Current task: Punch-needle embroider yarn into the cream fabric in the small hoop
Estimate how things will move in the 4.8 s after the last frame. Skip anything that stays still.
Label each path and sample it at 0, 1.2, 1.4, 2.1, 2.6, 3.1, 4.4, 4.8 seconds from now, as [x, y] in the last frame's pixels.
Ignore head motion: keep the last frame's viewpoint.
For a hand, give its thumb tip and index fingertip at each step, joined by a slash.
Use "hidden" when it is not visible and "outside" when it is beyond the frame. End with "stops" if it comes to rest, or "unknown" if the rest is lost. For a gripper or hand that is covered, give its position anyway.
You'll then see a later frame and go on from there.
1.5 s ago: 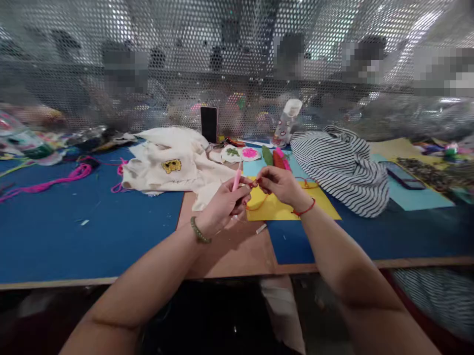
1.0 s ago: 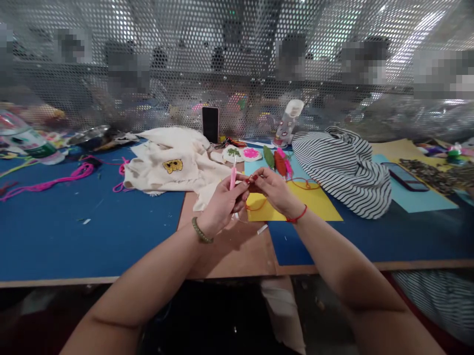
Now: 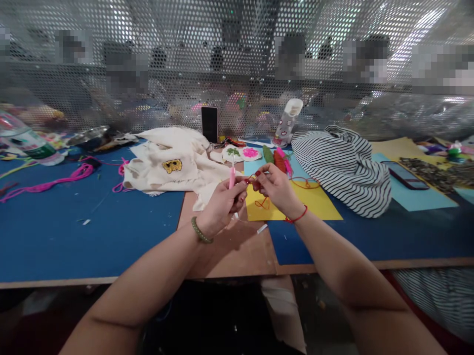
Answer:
pink punch needle: [232, 179] [235, 180] [236, 181] [237, 181] [237, 181] [237, 181] [242, 185] [247, 187]
left hand: [249, 181]/[251, 183] [254, 185]/[250, 190] [253, 185]/[253, 190] [254, 187]/[256, 190] [253, 186]/[255, 190] [254, 187]/[255, 191] [259, 191]/[258, 192] [261, 197]/[261, 198]
right hand: [255, 171]/[259, 176] [260, 171]/[261, 175] [261, 171]/[261, 175] [262, 170]/[263, 174] [265, 169]/[266, 172] [268, 167]/[269, 170] [264, 174]/[266, 178] [263, 179]/[265, 181]

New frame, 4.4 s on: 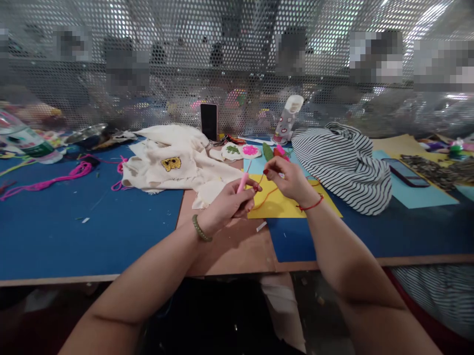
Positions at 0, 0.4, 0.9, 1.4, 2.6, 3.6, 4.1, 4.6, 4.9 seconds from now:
pink punch needle: [242, 183] [247, 185] [238, 182] [239, 182] [232, 180] stops
orange yarn strand: [262, 200] [265, 198] [262, 201] [263, 201] [256, 201] [249, 182] stops
left hand: [259, 189]/[258, 190] [261, 195]/[260, 196] [256, 187]/[256, 188] [257, 186]/[257, 187] [248, 180]/[247, 176] stops
right hand: [264, 172]/[266, 176] [263, 177]/[265, 179] [262, 179]/[265, 182] [260, 179]/[262, 183] [245, 179]/[251, 182] [247, 183]/[250, 184] [250, 181]/[252, 182] [248, 184]/[247, 186] [248, 184]/[246, 187]

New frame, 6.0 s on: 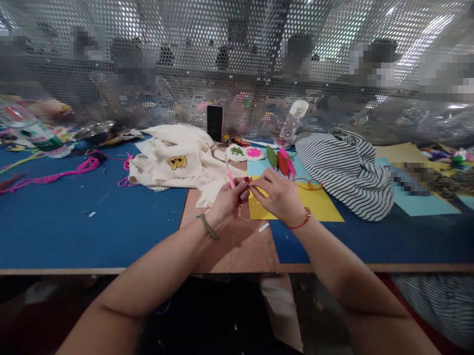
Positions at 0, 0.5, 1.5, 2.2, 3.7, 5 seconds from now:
left hand: [253, 177]/[247, 186] [254, 178]/[249, 187] [244, 172]/[241, 178] [245, 173]/[240, 179] [252, 174]/[247, 181] [242, 175]/[239, 177]
right hand: [250, 185]/[250, 188] [255, 182]/[258, 186] [246, 192]/[244, 194] [249, 178]/[249, 188] [250, 182]/[250, 180] [248, 185]/[243, 180]

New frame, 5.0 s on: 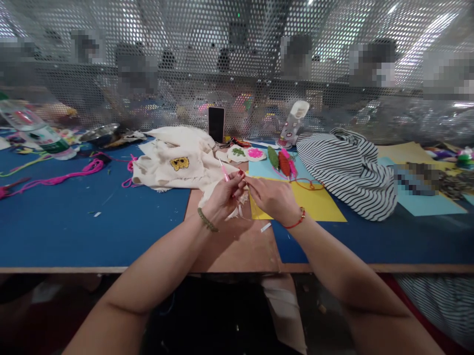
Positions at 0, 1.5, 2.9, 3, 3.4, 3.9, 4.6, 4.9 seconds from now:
pink punch needle: [227, 178] [202, 167] [204, 168] [208, 169] [220, 174] [233, 182] [236, 182] [227, 178]
orange yarn strand: [247, 184] [248, 187] [250, 192] [249, 192] [247, 191] [246, 192] [286, 188] [287, 189]
left hand: [244, 175]/[241, 177] [215, 160]/[217, 158] [191, 158]/[199, 157] [194, 159]/[203, 157] [208, 160]/[217, 160] [226, 166]/[237, 170] [234, 169]/[245, 172] [221, 164]/[232, 167]
right hand: [249, 185]/[244, 180] [251, 189]/[247, 191] [252, 195]/[254, 199] [251, 195]/[252, 198] [244, 194]/[247, 196] [242, 193]/[245, 196] [240, 190]/[245, 181] [240, 197]/[244, 202]

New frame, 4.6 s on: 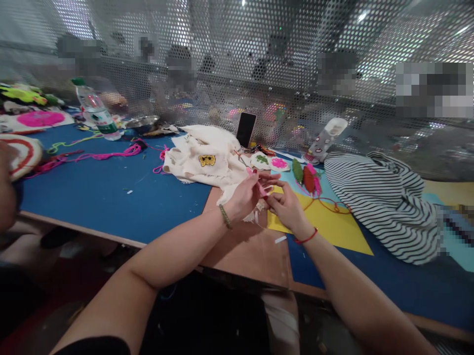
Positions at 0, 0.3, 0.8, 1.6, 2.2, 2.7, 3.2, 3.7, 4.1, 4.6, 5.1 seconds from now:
pink punch needle: [259, 186] [251, 180] [279, 197] [288, 205] [268, 218] [264, 223] [263, 224] stops
orange yarn strand: [311, 202] [312, 204] [300, 214] [306, 213] [298, 213] stops
left hand: [260, 173]/[271, 178] [247, 166]/[258, 171] [290, 196]/[289, 212] [297, 211]/[294, 217] [292, 192]/[287, 195] [285, 196]/[283, 192] [286, 200]/[286, 200] stops
right hand: [263, 195]/[268, 187] [261, 201]/[263, 208] [307, 171]/[298, 175] [323, 164]/[317, 172] [298, 176]/[294, 183] [304, 171]/[304, 175] [318, 167]/[314, 173] [315, 170]/[308, 175] [319, 169]/[310, 173] [318, 170]/[310, 173] [322, 166]/[313, 175]

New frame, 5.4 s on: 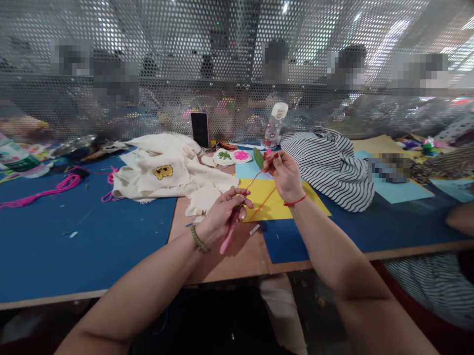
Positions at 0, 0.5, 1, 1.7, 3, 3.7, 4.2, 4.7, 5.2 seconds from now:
pink punch needle: [230, 231] [231, 230] [231, 228] [232, 226] [227, 207] [229, 188] [224, 183] stops
orange yarn strand: [263, 202] [263, 203] [260, 205] [259, 206] [249, 218] [248, 217] [242, 210] [244, 210] [245, 212]
left hand: [250, 194]/[248, 195] [247, 192]/[247, 191] [246, 190]/[243, 193] [246, 190]/[244, 197] [224, 177]/[225, 177] [229, 180]/[228, 176] [219, 175]/[213, 167] [217, 174]/[213, 168] [214, 173]/[209, 170]
right hand: [275, 154]/[272, 161] [264, 156]/[262, 160] [243, 180]/[248, 184] [257, 164]/[260, 172] [238, 193]/[242, 198] [227, 203]/[236, 205] [236, 217]/[245, 216] [236, 205]/[240, 206] [236, 197]/[247, 200]

